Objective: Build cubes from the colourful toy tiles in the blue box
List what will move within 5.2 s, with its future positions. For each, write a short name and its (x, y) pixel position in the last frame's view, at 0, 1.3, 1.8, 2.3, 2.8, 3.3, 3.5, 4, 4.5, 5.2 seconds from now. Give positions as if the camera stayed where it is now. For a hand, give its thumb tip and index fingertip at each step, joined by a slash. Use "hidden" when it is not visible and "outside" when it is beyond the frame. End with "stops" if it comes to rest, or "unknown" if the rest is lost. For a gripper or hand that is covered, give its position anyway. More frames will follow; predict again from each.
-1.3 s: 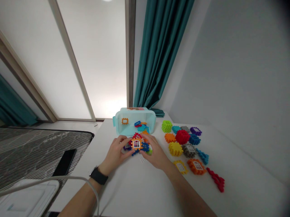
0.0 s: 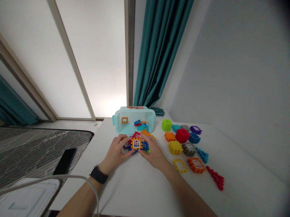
orange square tile with white window: (137, 144) (138, 145) (137, 145) (136, 144) (137, 143) (136, 145) (137, 144) (136, 146) (138, 146) (143, 148)
left hand: (133, 150)/(133, 138) (134, 152)/(134, 141) (132, 146)/(134, 144) (132, 142)/(134, 146) (131, 143)/(131, 144) (132, 144)/(131, 146) (131, 145)/(131, 146) (131, 147)/(133, 146) (134, 153)/(135, 141) (140, 156)/(139, 143)
right hand: (141, 150)/(139, 135) (141, 144)/(139, 136) (142, 147)/(139, 145) (141, 143)/(140, 148) (141, 143)/(142, 148) (140, 144)/(141, 148) (141, 143)/(140, 144) (137, 147)/(138, 145) (140, 152)/(138, 139) (146, 155)/(142, 143)

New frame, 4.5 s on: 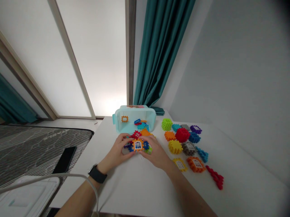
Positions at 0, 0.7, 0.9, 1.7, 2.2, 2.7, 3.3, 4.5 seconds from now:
orange square tile with white window: (138, 145) (144, 148) (158, 153) (208, 165) (203, 164) (201, 163) (200, 163) hidden
left hand: (135, 152)/(135, 140) (140, 155)/(140, 142) (152, 159)/(152, 147) (198, 173)/(196, 158) (193, 168)/(192, 159) (193, 167)/(192, 159) (193, 167)/(190, 160) (168, 150)/(168, 146)
right hand: (140, 151)/(139, 138) (146, 154)/(142, 142) (160, 159)/(156, 145) (211, 172)/(210, 162) (206, 170)/(202, 165) (204, 170)/(200, 164) (204, 170)/(199, 165) (191, 163)/(184, 158)

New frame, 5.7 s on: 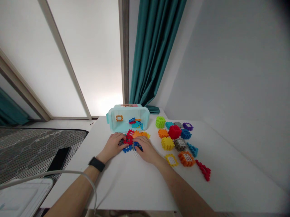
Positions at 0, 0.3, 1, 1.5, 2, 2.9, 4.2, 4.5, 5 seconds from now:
red square window tile: (129, 140) (130, 139) (135, 140) (134, 137) (133, 137) (133, 139) (133, 139) (133, 139) (134, 142)
left hand: (128, 144)/(126, 142) (130, 143)/(127, 139) (132, 145)/(132, 135) (132, 144)/(130, 135) (128, 144)/(129, 134) (128, 144)/(129, 135) (129, 145)/(130, 135) (129, 145)/(130, 135) (130, 141)/(130, 144)
right hand: (136, 147)/(132, 143) (140, 140)/(138, 133) (138, 140)/(138, 136) (138, 138)/(140, 139) (139, 143)/(138, 132) (139, 143)/(134, 142) (138, 144)/(133, 138) (138, 143)/(134, 140) (138, 139)/(137, 142)

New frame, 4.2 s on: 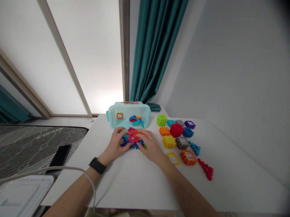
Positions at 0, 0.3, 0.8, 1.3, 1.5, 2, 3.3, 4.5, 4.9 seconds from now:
red square window tile: (134, 137) (134, 137) (135, 141) (135, 141) (134, 140) (135, 141) (133, 139) (158, 138) (179, 127)
left hand: (130, 143)/(130, 133) (130, 143)/(130, 133) (131, 140)/(130, 142) (131, 140)/(131, 142) (130, 141)/(131, 141) (128, 142)/(130, 142) (131, 144)/(131, 134) (155, 145)/(154, 135) (164, 137)/(166, 132)
right hand: (139, 142)/(134, 136) (139, 142)/(134, 138) (139, 137)/(138, 140) (139, 137)/(138, 141) (138, 140)/(137, 141) (136, 144)/(137, 140) (138, 144)/(134, 144) (163, 144)/(160, 139) (184, 132)/(181, 126)

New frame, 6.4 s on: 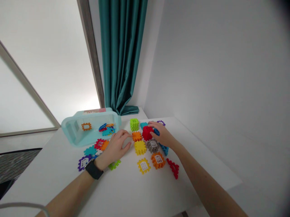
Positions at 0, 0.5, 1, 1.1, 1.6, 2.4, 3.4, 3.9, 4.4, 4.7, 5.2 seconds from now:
red square window tile: (100, 144) (100, 144) (100, 144) (100, 144) (100, 144) (95, 150) (94, 153) (97, 158) (99, 154) (99, 155) (101, 151)
left hand: (130, 143)/(133, 138) (109, 145)/(113, 142) (88, 158)/(93, 148) (90, 159)/(95, 147) (93, 164)/(98, 155) (91, 156)/(90, 154) (90, 155)/(93, 149) (90, 156)/(93, 148) (94, 163)/(94, 149) (94, 162)/(95, 149) (92, 158)/(94, 151)
right hand: (152, 133)/(147, 127) (128, 144)/(122, 137) (112, 154)/(107, 146) (111, 154)/(108, 146) (109, 158)/(108, 152) (110, 157)/(108, 148) (108, 157)/(106, 146) (98, 165)/(92, 157) (100, 162)/(96, 150) (100, 163)/(96, 153) (100, 161)/(97, 156)

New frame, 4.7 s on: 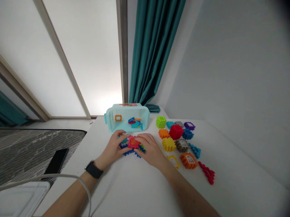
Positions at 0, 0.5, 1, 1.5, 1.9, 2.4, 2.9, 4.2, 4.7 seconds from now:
left hand: (130, 147)/(131, 136) (129, 144)/(130, 138) (130, 144)/(131, 136) (131, 146)/(129, 135) (129, 147)/(129, 136) (130, 148)/(130, 136) (130, 146)/(130, 134) (131, 143)/(129, 148) (132, 145)/(131, 145)
right hand: (136, 149)/(133, 140) (136, 147)/(134, 142) (138, 144)/(135, 143) (138, 146)/(134, 142) (137, 148)/(134, 139) (137, 147)/(134, 140) (138, 146)/(137, 135) (139, 140)/(139, 146) (138, 145)/(138, 147)

